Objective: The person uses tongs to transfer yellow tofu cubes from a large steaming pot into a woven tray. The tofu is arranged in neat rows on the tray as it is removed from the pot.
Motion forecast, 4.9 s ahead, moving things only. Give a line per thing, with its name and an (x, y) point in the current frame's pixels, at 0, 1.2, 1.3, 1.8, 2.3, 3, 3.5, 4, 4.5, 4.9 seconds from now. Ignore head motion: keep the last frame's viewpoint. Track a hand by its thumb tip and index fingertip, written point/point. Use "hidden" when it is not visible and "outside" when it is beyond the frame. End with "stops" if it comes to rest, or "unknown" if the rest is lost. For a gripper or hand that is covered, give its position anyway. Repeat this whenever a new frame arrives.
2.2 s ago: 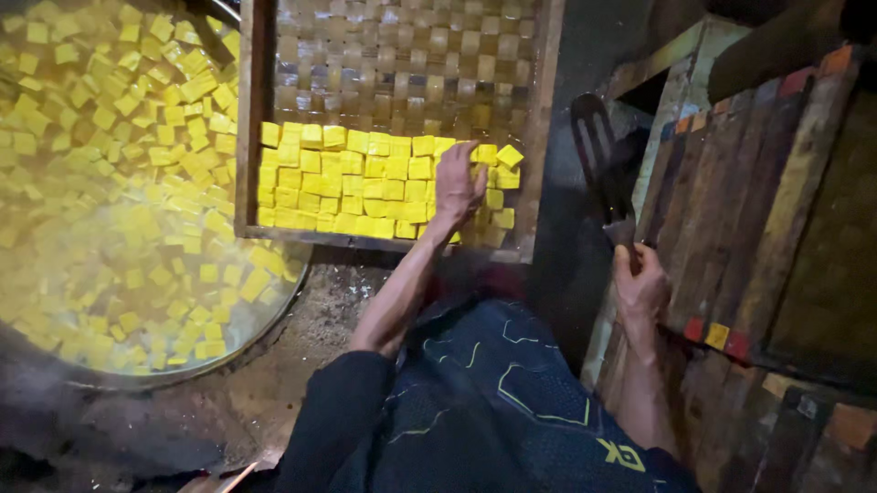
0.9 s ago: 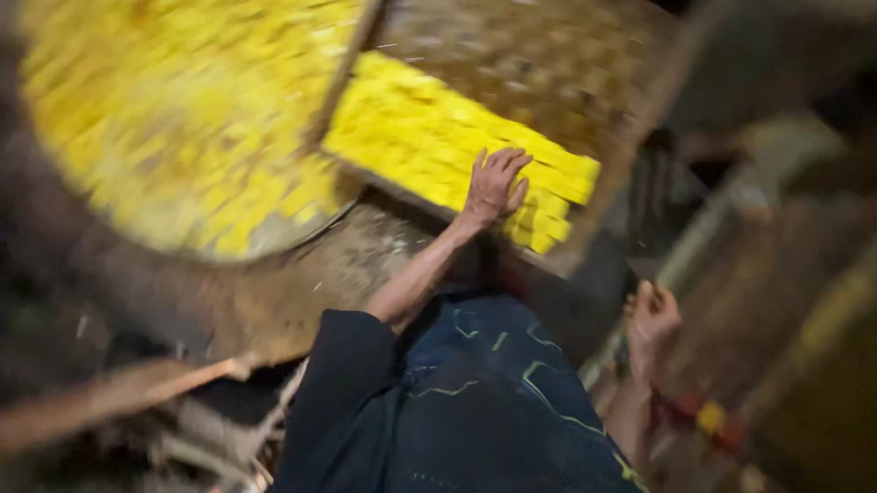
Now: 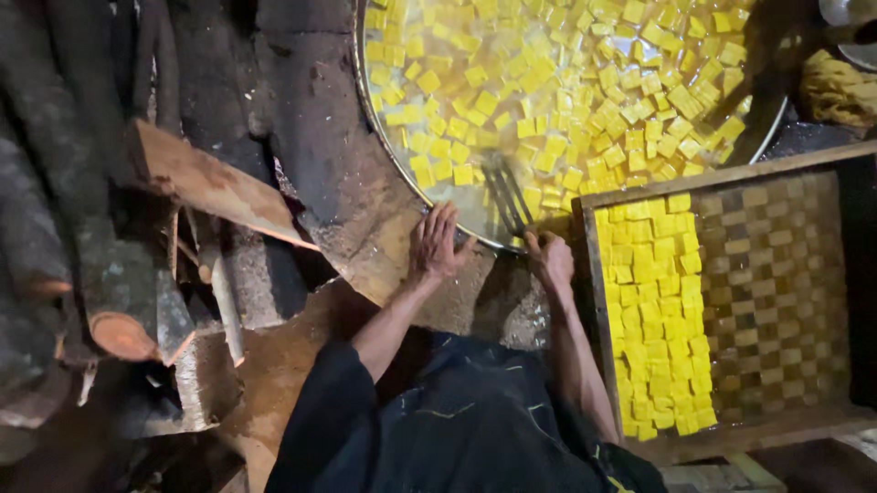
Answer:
black slotted spatula: (508, 200) (499, 149) (494, 165) (464, 150) (507, 180) (508, 112) (735, 285) (755, 294) (761, 345) (738, 398)
scoop of yellow tofu cubes: hidden hidden hidden (453, 123) (505, 163) (503, 71) (726, 230) (698, 231) (701, 221) (704, 214)
left hand: (472, 239)/(454, 208) (468, 232)/(450, 203) (468, 232)/(450, 204) (467, 234)/(450, 203) (467, 232)/(450, 202) (471, 235)/(454, 207) (578, 218)/(581, 186) (705, 221)/(723, 192) (714, 262)/(739, 246) (708, 257)/(730, 250)
right hand: (526, 234)/(538, 238) (519, 210)/(525, 208) (523, 225)/(533, 222) (485, 195)/(489, 199) (536, 234)/(545, 233) (520, 188)/(518, 187) (732, 352)/(733, 350) (735, 360)/(749, 368) (717, 405)/(723, 411) (691, 440)/(692, 448)

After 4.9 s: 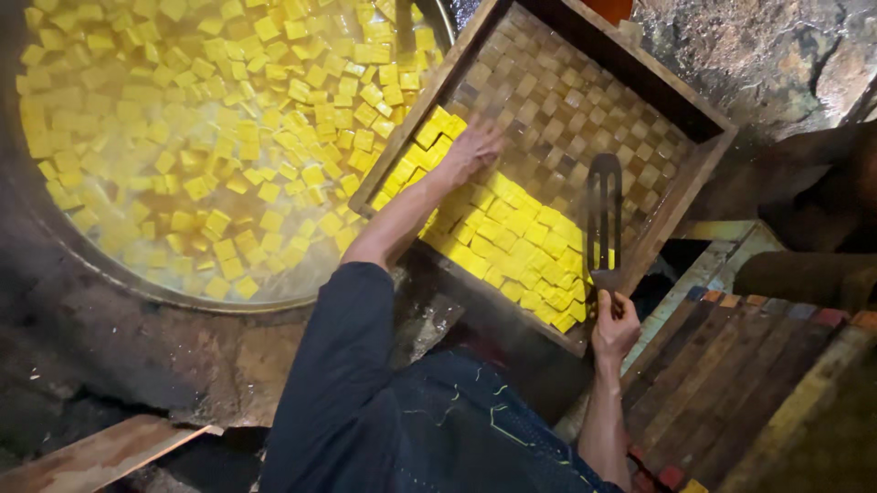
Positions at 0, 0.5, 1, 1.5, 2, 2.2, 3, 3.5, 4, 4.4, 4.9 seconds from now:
black slotted spatula: (604, 226) (407, 193) (306, 232) (279, 214) (251, 221) (248, 219) (239, 220) (217, 213) (201, 186) (179, 187) (278, 218)
scoop of yellow tofu cubes: hidden hidden hidden hidden hidden hidden hidden (193, 193) (178, 168) (155, 166) (278, 210)
left hand: (493, 150)/(501, 132) (301, 243)/(272, 232) (273, 289)/(230, 283) (266, 291)/(226, 285) (269, 290)/(231, 282) (272, 289)/(234, 282) (269, 291)/(231, 284) (271, 291)/(232, 283) (272, 291)/(234, 282) (270, 292)/(232, 284) (276, 294)/(239, 287)
right hand: (604, 288)/(614, 290) (455, 250)/(459, 243) (338, 238)/(356, 233) (320, 228)/(332, 213) (279, 227)/(294, 219) (292, 228)/(314, 228) (289, 239)/(309, 245) (256, 231)/(279, 239) (240, 208)/(264, 212) (245, 221)/(253, 218) (318, 241)/(335, 238)

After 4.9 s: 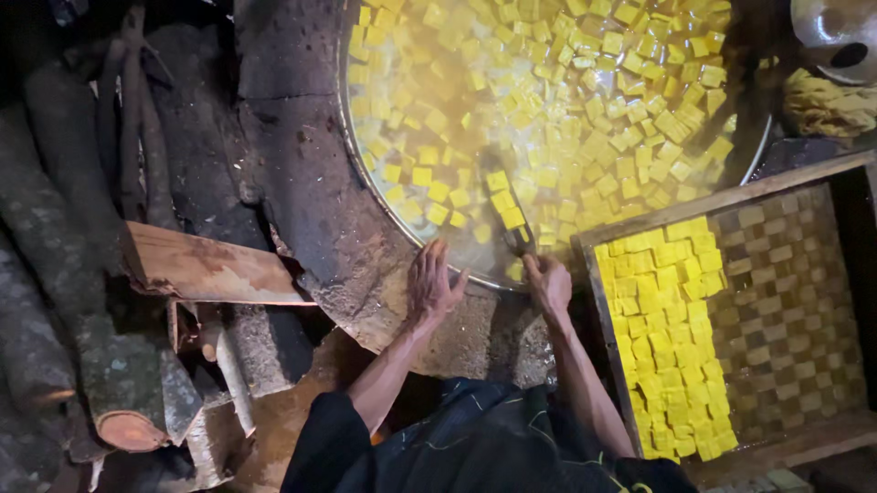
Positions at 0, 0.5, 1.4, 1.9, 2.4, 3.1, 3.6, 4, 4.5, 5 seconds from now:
black slotted spatula: (508, 211) (495, 179) (487, 161) (476, 131) (723, 294) (794, 376) (767, 374) (527, 319) (494, 312) (514, 358)
scoop of yellow tofu cubes: (504, 200) (491, 171) (478, 151) (461, 107) (667, 243) (736, 338) (720, 309) (719, 325) stops
left hand: (467, 271)/(447, 243) (468, 270)/(447, 242) (468, 269)/(447, 242) (468, 270)/(450, 239) (488, 277)/(477, 254) (671, 298)/(682, 275) (698, 273)/(729, 270) (469, 303)/(466, 280) (487, 333)/(486, 313) (597, 387)/(602, 369)
right hand: (527, 256)/(534, 262) (517, 231)/(520, 236) (506, 203)/(511, 212) (489, 172)/(489, 178) (690, 350)/(688, 344) (735, 410)/(753, 415) (722, 420)/(737, 418) (545, 364)/(555, 348) (525, 344)/(533, 325) (582, 439)/(583, 411)

